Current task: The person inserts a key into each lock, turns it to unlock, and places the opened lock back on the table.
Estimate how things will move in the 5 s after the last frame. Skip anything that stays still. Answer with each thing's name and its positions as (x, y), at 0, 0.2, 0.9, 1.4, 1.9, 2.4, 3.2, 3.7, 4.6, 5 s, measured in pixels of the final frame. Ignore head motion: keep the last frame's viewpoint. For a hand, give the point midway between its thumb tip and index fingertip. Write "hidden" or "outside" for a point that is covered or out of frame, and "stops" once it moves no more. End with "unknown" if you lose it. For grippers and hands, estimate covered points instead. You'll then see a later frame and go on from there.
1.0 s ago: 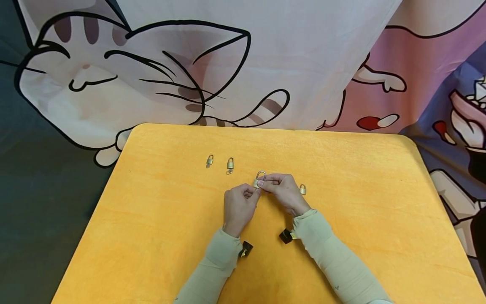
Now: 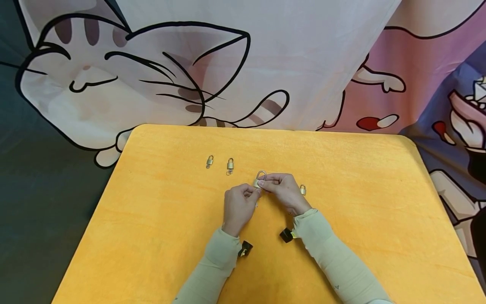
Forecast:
left hand: (260, 193) (260, 192) (261, 191) (260, 192) (259, 192) (259, 193) (263, 193) (271, 194) (292, 215) (292, 214)
right hand: (258, 182) (258, 181) (259, 180) (259, 177) (261, 177) (260, 178) (280, 173) (300, 174) (302, 184) (301, 187)

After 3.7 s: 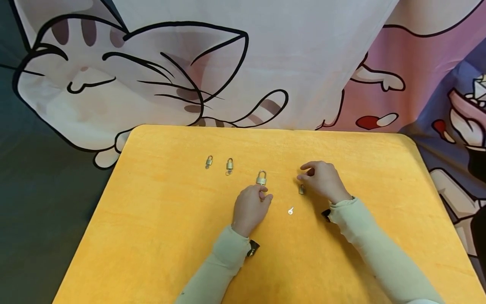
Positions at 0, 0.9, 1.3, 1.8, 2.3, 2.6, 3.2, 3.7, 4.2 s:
small brass padlock: (301, 189) (300, 189) (300, 187) (297, 185) (292, 184) stops
small silver key: (291, 211) hidden hidden (293, 208) (289, 197) (287, 191) stops
left hand: (270, 194) (291, 215) (291, 214) (292, 211) (290, 199) (288, 194) (286, 190) (288, 194) (291, 197)
right hand: (299, 174) (301, 184) (301, 187) (295, 187) (293, 182) stops

